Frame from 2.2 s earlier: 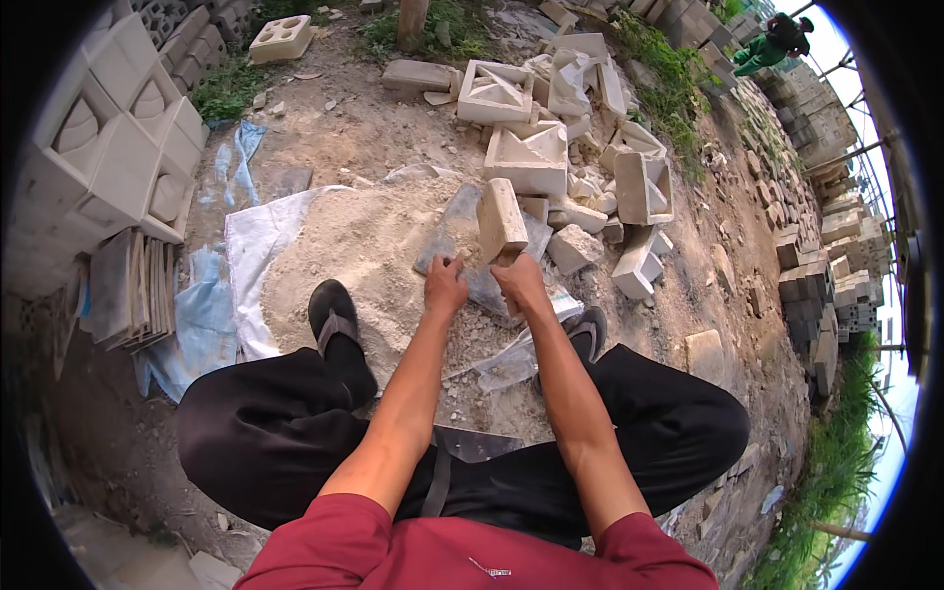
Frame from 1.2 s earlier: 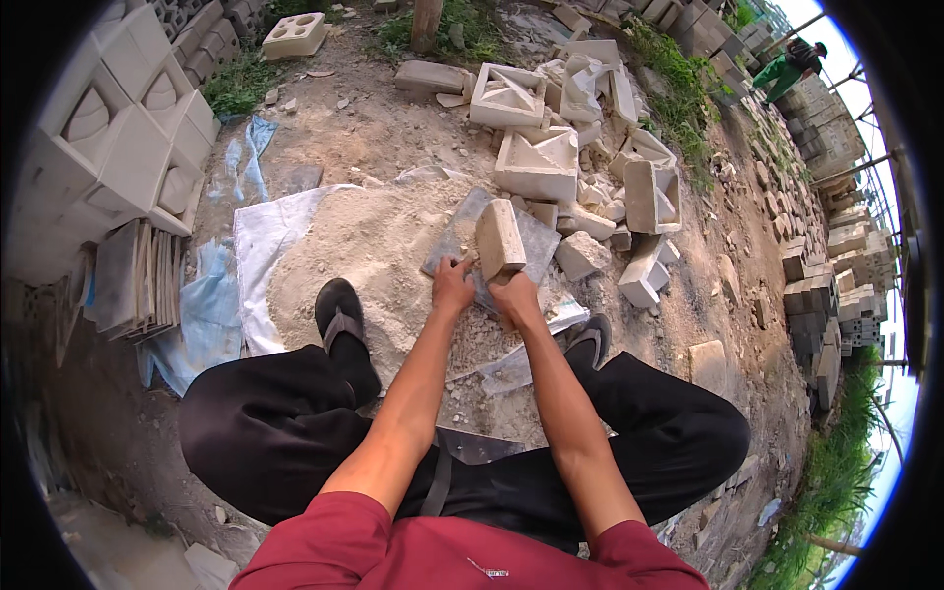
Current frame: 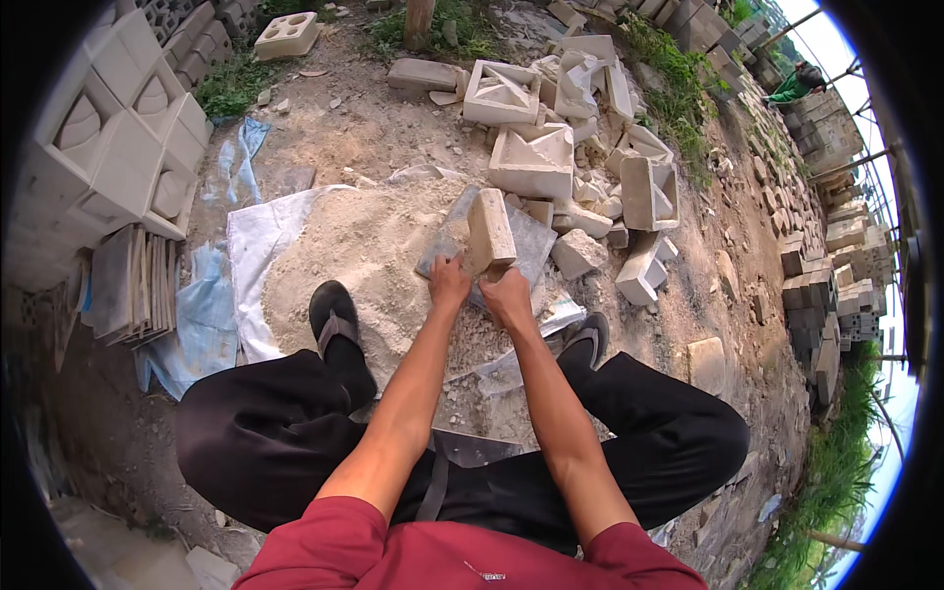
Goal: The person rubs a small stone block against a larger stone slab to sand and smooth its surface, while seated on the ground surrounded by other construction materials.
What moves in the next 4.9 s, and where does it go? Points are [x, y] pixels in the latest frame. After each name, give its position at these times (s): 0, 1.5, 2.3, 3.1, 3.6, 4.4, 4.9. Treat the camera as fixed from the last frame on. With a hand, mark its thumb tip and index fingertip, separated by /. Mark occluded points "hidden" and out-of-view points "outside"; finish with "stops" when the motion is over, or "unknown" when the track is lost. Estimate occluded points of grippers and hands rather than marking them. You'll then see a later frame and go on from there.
left hand: [462, 270]/[462, 253] [444, 250]/[436, 232] [463, 279]/[454, 253] [456, 283]/[453, 267] [455, 254]/[453, 245] [448, 245]/[445, 237] [447, 230]/[442, 224]

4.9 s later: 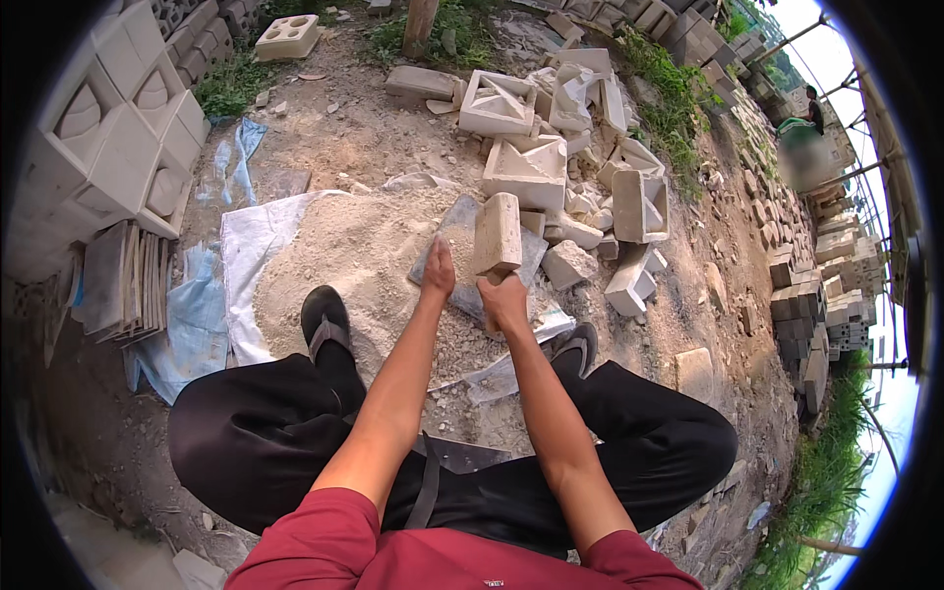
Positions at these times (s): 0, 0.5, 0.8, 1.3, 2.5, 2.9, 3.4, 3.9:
wooden block mallet: [497, 236] [528, 231] [508, 232] [489, 222] [482, 247] [490, 243] [505, 260] [495, 254]
left hand: [446, 241]/[440, 235] [452, 236]/[436, 226] [446, 240]/[434, 227] [435, 229]/[425, 227] [429, 199]/[421, 174] [428, 260]/[427, 237] [414, 277]/[411, 257] [419, 277]/[417, 256]
right hand: [483, 285]/[499, 283] [525, 270]/[538, 269] [523, 276]/[535, 260] [520, 252]/[524, 233] [480, 292]/[496, 291] [482, 287]/[506, 287] [492, 293]/[514, 296] [483, 288]/[506, 292]

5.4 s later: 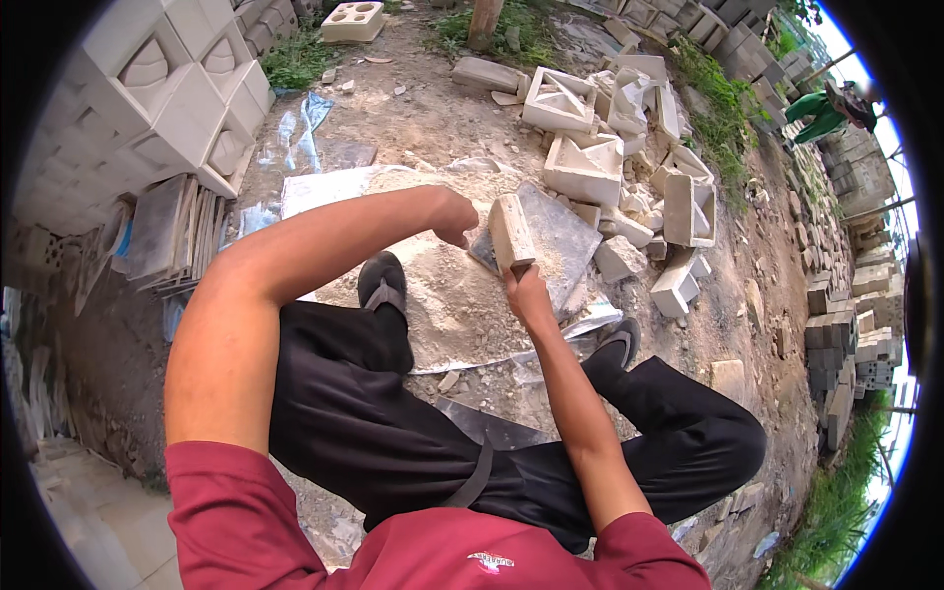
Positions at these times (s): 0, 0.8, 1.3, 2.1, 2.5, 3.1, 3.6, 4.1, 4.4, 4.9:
wooden block mallet: [510, 233] [499, 225] [506, 217] [544, 222] [535, 226] [527, 231] [518, 225] [540, 242] [553, 235] [617, 231]
left hand: [461, 250]/[456, 230] [453, 247]/[450, 227] [457, 245]/[454, 226] [456, 251]/[451, 232] [456, 250]/[453, 231] [460, 250]/[455, 231] [458, 252]/[454, 233] [456, 252]/[451, 233] [451, 254]/[442, 237] [437, 254]/[433, 237]
right hand: [504, 265]/[528, 270] [496, 256]/[519, 263] [504, 244]/[527, 254] [533, 253]/[553, 265] [526, 267]/[547, 273] [521, 265]/[544, 271] [513, 266]/[536, 270] [528, 274]/[552, 279] [541, 265]/[559, 275] [583, 256]/[590, 264]

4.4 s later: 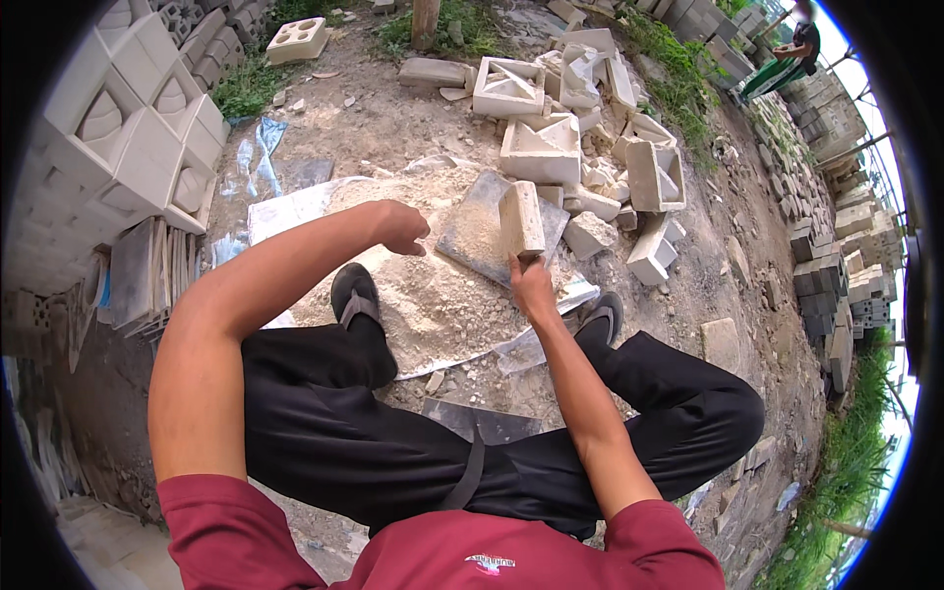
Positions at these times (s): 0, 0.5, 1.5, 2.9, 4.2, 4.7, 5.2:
wooden block mallet: [521, 221] [586, 208] [584, 178] [489, 156] [496, 206] [492, 218] [504, 190]
gray square stone slab: [499, 232] [499, 232] [499, 232] [467, 213] [440, 214] [438, 213] [449, 207]
left hand: [419, 255]/[409, 239] [406, 257]/[400, 241] [353, 179]/[352, 172] [409, 204]/[414, 157] [443, 193]/[427, 131] [438, 196]/[418, 133] [451, 186]/[435, 130]
right hand: [512, 253]/[533, 261] [555, 238]/[564, 245] [561, 222]/[576, 210] [512, 211]/[514, 171] [516, 246]/[520, 223] [508, 257]/[513, 237] [496, 243]/[506, 237]

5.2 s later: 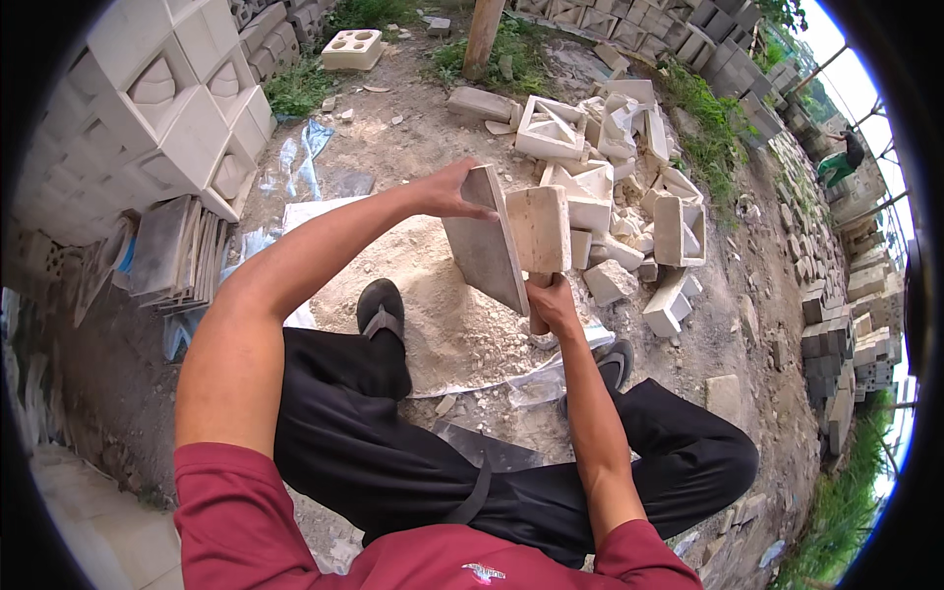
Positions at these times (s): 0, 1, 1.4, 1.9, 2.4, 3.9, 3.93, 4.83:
wooden block mallet: [538, 232] [595, 227] [602, 256] [575, 255] [559, 268] stops
gray square stone slab: [487, 240] [523, 248] [528, 260] [530, 271] stops
left hand: [492, 221]/[481, 164] [527, 296]/[519, 280] [522, 337]/[518, 305] [500, 298]/[489, 287] [508, 306]/[496, 299] [492, 303]/[486, 300] [493, 303]/[487, 300] [485, 295]/[477, 290]
right hand: [524, 281]/[533, 276] [569, 265]/[580, 264] [567, 281]/[572, 281] [562, 289]/[584, 291] [532, 325]/[535, 311] [503, 355]/[499, 349] [504, 353]/[501, 348] [478, 365]/[473, 339]

